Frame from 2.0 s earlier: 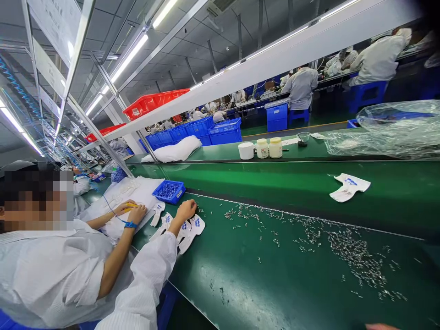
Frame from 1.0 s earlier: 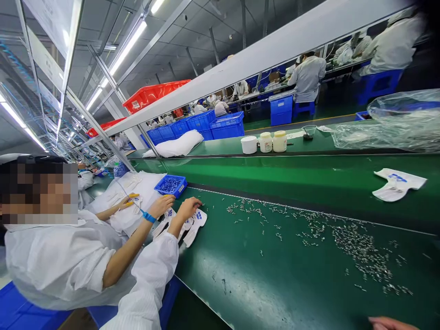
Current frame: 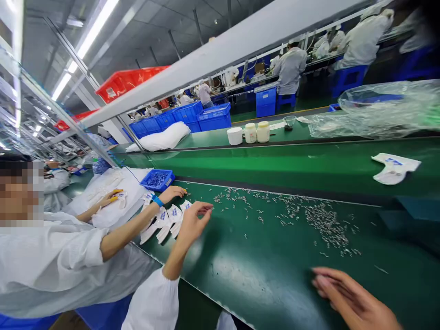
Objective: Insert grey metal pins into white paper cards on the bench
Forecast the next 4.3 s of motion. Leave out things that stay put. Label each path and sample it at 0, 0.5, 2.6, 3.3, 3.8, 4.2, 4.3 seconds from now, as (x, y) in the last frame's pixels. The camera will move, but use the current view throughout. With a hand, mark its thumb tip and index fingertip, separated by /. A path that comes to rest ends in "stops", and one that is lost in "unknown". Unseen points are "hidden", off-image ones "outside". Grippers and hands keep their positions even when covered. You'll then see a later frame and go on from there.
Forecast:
left hand: (211, 209)/(213, 206) (254, 247)/(256, 240) (230, 234)/(241, 230) (242, 202)/(231, 188) (225, 196)/(224, 184) (183, 225)/(182, 215) (183, 232)/(184, 222)
right hand: (320, 279)/(312, 273) (260, 244)/(259, 244) (309, 240)/(312, 218) (269, 215)/(277, 200) (301, 224)/(310, 207) unknown

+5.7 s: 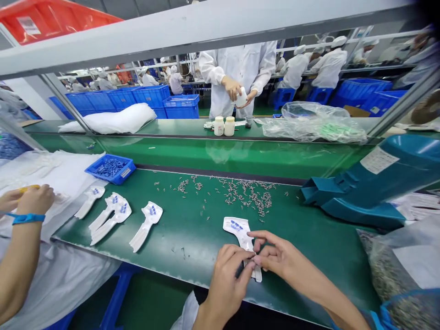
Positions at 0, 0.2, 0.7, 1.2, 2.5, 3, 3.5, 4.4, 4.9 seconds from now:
left hand: (252, 263)/(259, 263) (245, 256)/(249, 258) (248, 258)/(247, 246) (256, 267)/(246, 238) (193, 184)/(184, 177) (170, 175)/(159, 172) (184, 189)/(184, 183) (208, 223)/(213, 218) (214, 229)/(218, 228)
right hand: (252, 255)/(245, 238) (249, 250)/(245, 243) (247, 248)/(250, 254) (250, 249)/(253, 256) (257, 226)/(257, 227) (259, 225)/(258, 226) (254, 228)/(251, 228) (270, 229)/(264, 228) (276, 240)/(271, 241)

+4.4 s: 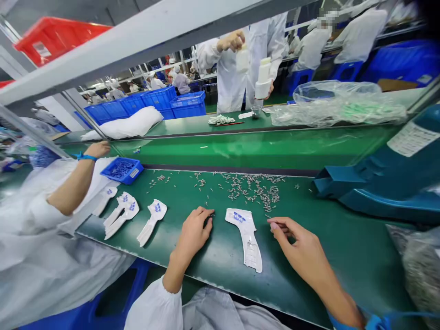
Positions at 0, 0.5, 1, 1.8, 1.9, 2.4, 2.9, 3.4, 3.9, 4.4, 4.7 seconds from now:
white curved card with blue marks: (247, 233) (247, 233) (247, 233) (247, 232) (248, 233) (246, 231) (245, 230) (244, 230) (241, 228) (229, 221) (219, 220)
small grey metal pin: hidden (218, 224) (250, 256) (256, 249) (256, 248) (251, 240) (251, 240) (252, 241) hidden hidden hidden
left hand: (210, 218)/(215, 213) (215, 225)/(220, 224) (249, 250)/(247, 253) (246, 253)/(245, 237) (252, 263)/(250, 238) (254, 267)/(250, 240) (255, 267)/(250, 240) (255, 267)/(251, 240) (253, 264)/(250, 239) (244, 259)/(238, 227) (234, 250)/(228, 221)
right hand: (273, 224)/(268, 224) (281, 236)/(277, 237) (256, 264)/(247, 255) (259, 251)/(258, 257) (258, 249)/(258, 256) (254, 241)/(254, 247) (252, 239)/(254, 246) (253, 239)/(255, 245) (252, 237)/(255, 233) (233, 227)/(227, 231) (227, 220)/(221, 226)

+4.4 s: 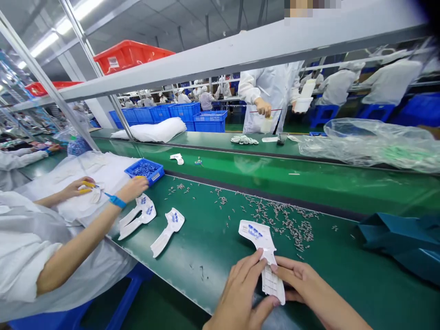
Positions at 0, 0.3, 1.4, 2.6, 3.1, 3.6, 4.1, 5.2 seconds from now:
white curved card with blue marks: (266, 252) (254, 247) outside stops
white curved card with blue marks: (170, 229) (170, 229) (171, 226) hidden (292, 296) (293, 300) stops
small grey metal pin: hidden hidden hidden (317, 226) (318, 220) (302, 226) (303, 224) (303, 220)
left hand: (276, 304)/(270, 260) (264, 288)/(258, 251) (170, 238)/(167, 228) unknown
right hand: (267, 260)/(255, 262) (259, 250)/(248, 254) (303, 203)/(302, 196) (323, 229)/(313, 225) (319, 221)/(315, 220) (308, 225)/(301, 224) (307, 221)/(300, 222) (308, 221)/(303, 222)

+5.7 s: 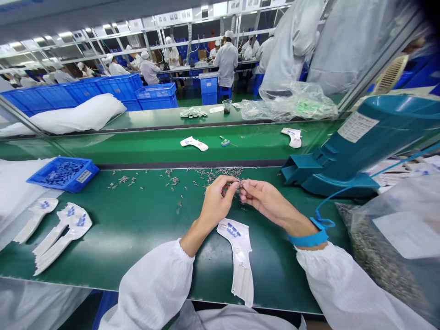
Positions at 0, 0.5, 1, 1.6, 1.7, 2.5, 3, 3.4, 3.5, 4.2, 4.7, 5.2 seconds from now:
left hand: (237, 184)/(240, 185) (235, 181)/(237, 188) (237, 182)/(240, 189) (237, 183)/(240, 189) (237, 183)/(240, 189) (236, 183)/(237, 190) (236, 181)/(234, 193) (240, 188)/(239, 187) (238, 186)/(239, 186) (236, 183)/(238, 193) (236, 185)/(238, 184) (238, 191)/(244, 190)
right hand: (242, 185)/(241, 190) (243, 183)/(239, 185) (242, 183)/(240, 185) (241, 184)/(238, 183) (241, 185)/(237, 183) (241, 186)/(237, 184) (243, 188)/(237, 187) (244, 185)/(241, 183) (241, 186)/(240, 183) (245, 188)/(240, 188) (238, 184)/(238, 179) (408, 100)/(407, 105)

